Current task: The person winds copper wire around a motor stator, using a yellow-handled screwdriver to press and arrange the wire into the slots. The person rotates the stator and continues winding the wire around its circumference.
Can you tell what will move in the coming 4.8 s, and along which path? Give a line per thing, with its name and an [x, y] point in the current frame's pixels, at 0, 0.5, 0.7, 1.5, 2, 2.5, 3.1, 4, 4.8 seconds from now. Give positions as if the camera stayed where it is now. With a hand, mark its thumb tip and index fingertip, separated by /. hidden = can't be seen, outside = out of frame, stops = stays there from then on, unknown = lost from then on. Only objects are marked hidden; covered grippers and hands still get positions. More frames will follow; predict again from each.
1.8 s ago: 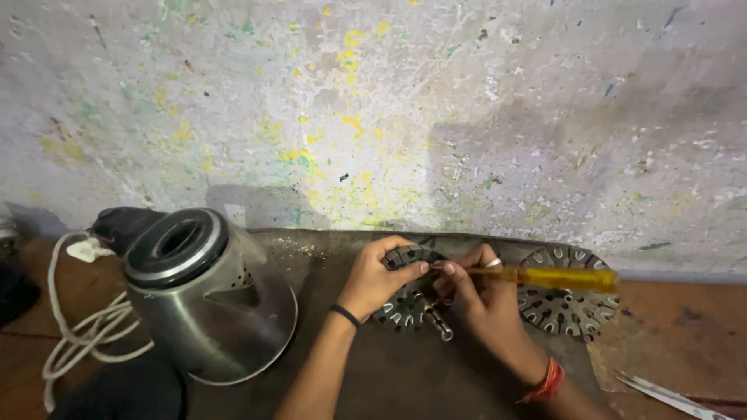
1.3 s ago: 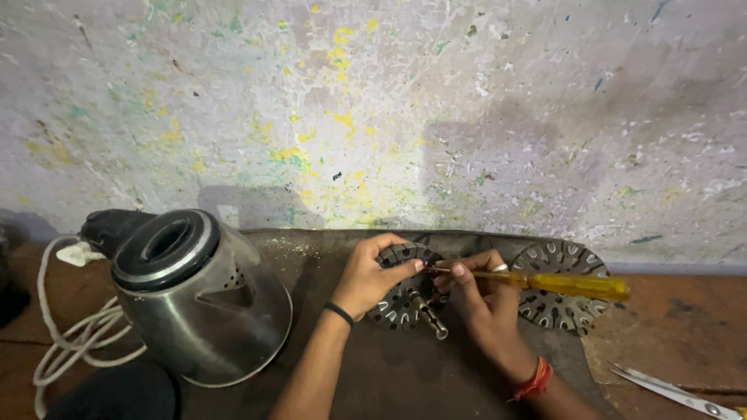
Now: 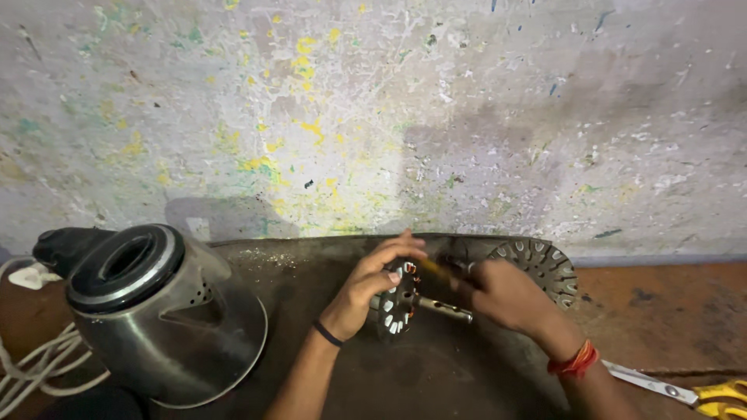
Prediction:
motor stator with copper windings: [397, 299] [401, 305] [400, 298] [411, 286] [398, 290] [402, 280] [412, 289] [417, 293] [417, 293]
yellow-handled screwdriver: [458, 280] [438, 346] stops
thin copper wire: hidden hidden hidden [452, 392] [452, 392] [424, 365] [459, 347] [458, 359] [454, 355]
left hand: [394, 282]/[422, 259] [396, 259]/[407, 232] [410, 264]/[400, 219] [397, 264]/[401, 256] [384, 244]/[393, 241] [401, 279]/[397, 239] [409, 277]/[420, 243] [418, 270]/[429, 247] [418, 263]/[419, 251]
right hand: [456, 285]/[473, 292] [459, 262]/[463, 259] [407, 315]/[425, 300] [444, 279]/[443, 262] [440, 272]/[438, 258] [384, 355]/[392, 354] [438, 266]/[436, 266] [434, 269]/[437, 261] [432, 276]/[439, 262]

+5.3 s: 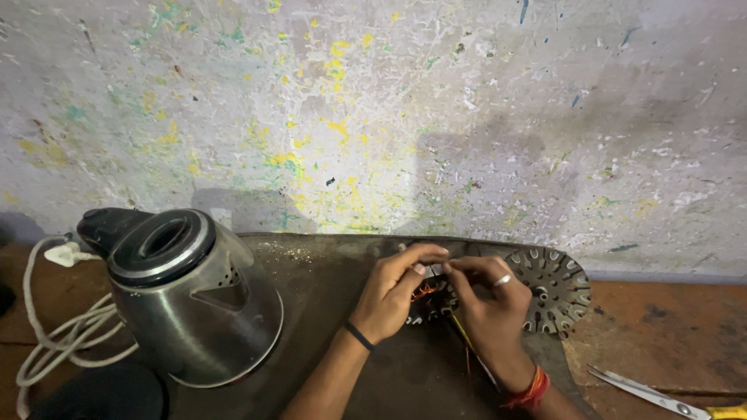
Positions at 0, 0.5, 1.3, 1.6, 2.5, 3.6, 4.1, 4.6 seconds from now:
motor stator with copper windings: [428, 293] [430, 295] [427, 294] [429, 294] [430, 287] [416, 279] [417, 279] [417, 272]
thin copper wire: [468, 359] [476, 364] [471, 361] [478, 364] [461, 377] [461, 375] [446, 383] [429, 393]
left hand: [422, 268]/[443, 253] [422, 276]/[443, 278] [422, 275]/[440, 262] [422, 282]/[447, 276] [411, 256]/[432, 251] [387, 244]/[400, 256] [399, 248]/[404, 262] [415, 257]/[410, 247]
right hand: [450, 268]/[456, 262] [460, 263]/[465, 256] [451, 267]/[456, 261] [465, 257]/[473, 253] [422, 294]/[427, 287] [430, 287]/[440, 271] [420, 330]/[415, 327] [410, 349]/[411, 336]

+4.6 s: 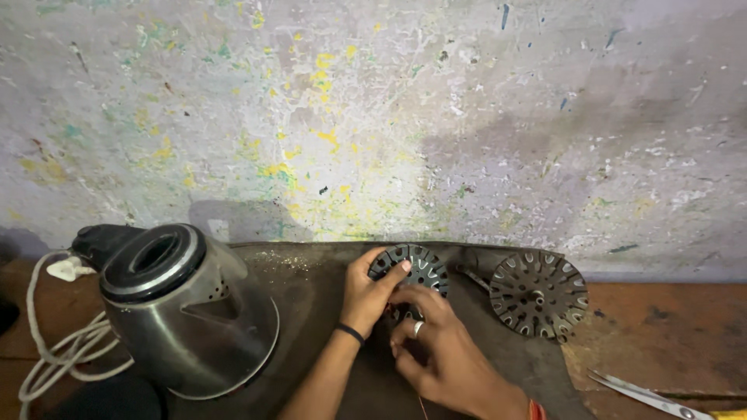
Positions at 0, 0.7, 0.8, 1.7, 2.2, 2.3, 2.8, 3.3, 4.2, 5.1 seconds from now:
motor stator with copper windings: [410, 280] [411, 284] [410, 283] [407, 288] [409, 284] [411, 286] [422, 293] [426, 296] [422, 294] [416, 294]
yellow-handled screwdriver: hidden hidden hidden [456, 341] [506, 246] [519, 247] [505, 256] [510, 263] [525, 292] [491, 341]
thin copper wire: [420, 402] [422, 413] [421, 414] [405, 397] stops
left hand: [407, 264]/[402, 255] [412, 266]/[401, 254] [411, 265]/[401, 254] [406, 264]/[401, 252] [389, 260]/[400, 247] [391, 260]/[402, 247] [410, 275]/[420, 263] [428, 290]/[428, 270] [427, 283]/[421, 271] [417, 283]/[416, 266]
right hand: [401, 358]/[402, 345] [403, 351]/[409, 345] [404, 351]/[410, 346] [456, 329]/[448, 316] [492, 255]/[501, 239] [502, 252]/[517, 236] [484, 266]/[503, 250] [460, 279]/[458, 272] [467, 277]/[463, 276] [444, 291]/[439, 290]

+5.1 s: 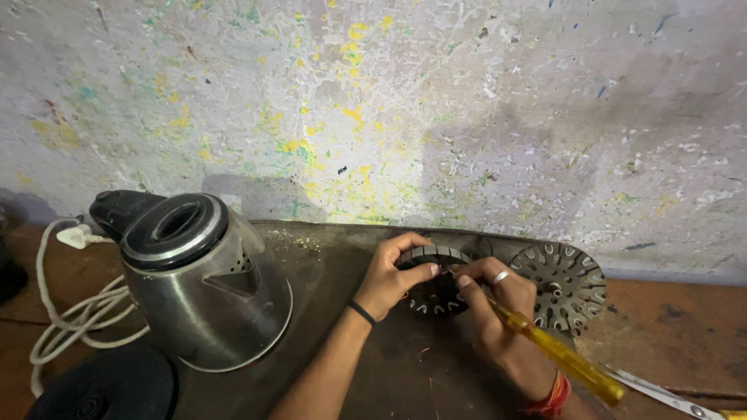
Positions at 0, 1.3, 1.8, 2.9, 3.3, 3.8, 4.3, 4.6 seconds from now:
yellow-handled screwdriver: [528, 329] [500, 338] [520, 331] [550, 319] [499, 249] [499, 272] [498, 311] [498, 311]
left hand: [436, 269]/[435, 252] [438, 267]/[435, 252] [424, 252]/[429, 246] [426, 252]/[434, 254] [415, 242]/[424, 243] [424, 249]/[426, 250] [438, 266]/[428, 250] [436, 271]/[429, 252]
right hand: [467, 278]/[461, 276] [462, 268]/[458, 274] [464, 269]/[461, 268] [484, 268]/[467, 272] [503, 269]/[501, 266] [447, 304]/[441, 281] outside/[383, 416] [455, 337]/[449, 328]

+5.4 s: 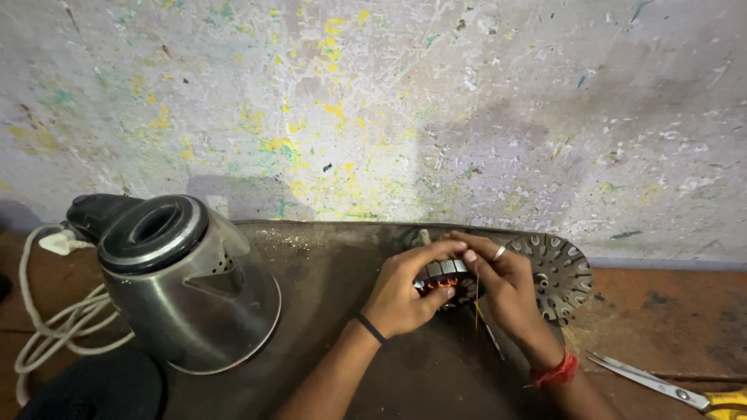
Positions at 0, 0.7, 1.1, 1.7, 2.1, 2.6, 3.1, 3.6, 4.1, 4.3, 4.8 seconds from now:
motor stator with copper windings: [442, 282] [442, 283] [443, 283] [423, 267] [420, 270] [417, 268] [423, 267] [418, 269] [418, 270] [416, 270] [423, 275]
yellow-handled screwdriver: [481, 317] [481, 317] [481, 317] [481, 317] [481, 317] [481, 317] [499, 305] [485, 267] [508, 213] [545, 236] [531, 257]
thin copper wire: [476, 308] [469, 333] [463, 345] hidden hidden hidden [396, 315] stops
left hand: [451, 293]/[459, 246] [441, 289]/[446, 261] [441, 290]/[443, 264] [405, 250]/[411, 256] [406, 245]/[409, 243] [414, 245]/[407, 230] [402, 237]/[409, 232] [408, 241]/[411, 244] [405, 244]/[410, 244] [401, 247]/[406, 248] [416, 258]/[422, 247]
right hand: [468, 257]/[455, 237] [471, 247]/[458, 250] [467, 245]/[459, 249] [432, 281]/[438, 287] [392, 377]/[404, 374] [374, 367]/[367, 346] [466, 270]/[484, 278] [483, 269]/[490, 268] [498, 242]/[493, 239] [489, 251]/[490, 242] [478, 256]/[470, 248]

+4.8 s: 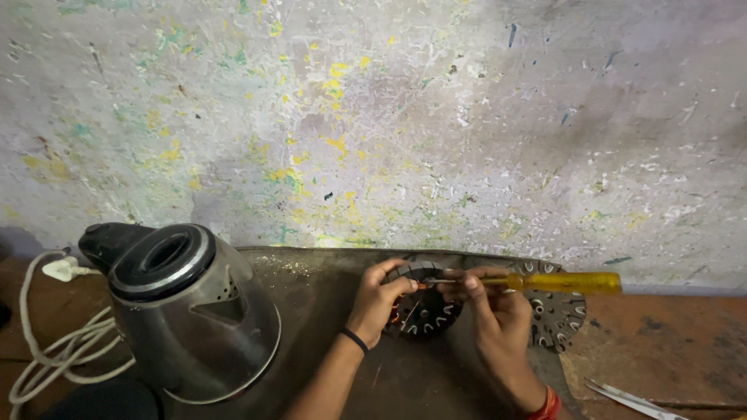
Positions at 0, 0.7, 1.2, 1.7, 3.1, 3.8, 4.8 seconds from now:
motor stator with copper windings: [420, 300] [432, 304] [429, 303] [422, 304] [432, 308] [438, 311] [444, 314]
yellow-handled screwdriver: [519, 281] [521, 281] [524, 307] [467, 286] hidden [475, 344] [475, 344]
thin copper wire: [399, 331] [399, 331] [399, 331] [399, 331] hidden [470, 331] [468, 352]
left hand: [413, 283]/[419, 272] [435, 296]/[434, 283] [433, 294]/[430, 290] [427, 293]/[425, 289] [434, 306]/[436, 288] [445, 311]/[440, 291] [447, 317]/[458, 285]
right hand: [472, 281]/[465, 273] [473, 285]/[461, 287] [475, 295]/[466, 291] [474, 305]/[485, 309] [452, 303]/[444, 286] [458, 298]/[447, 285] [465, 287]/[461, 278]

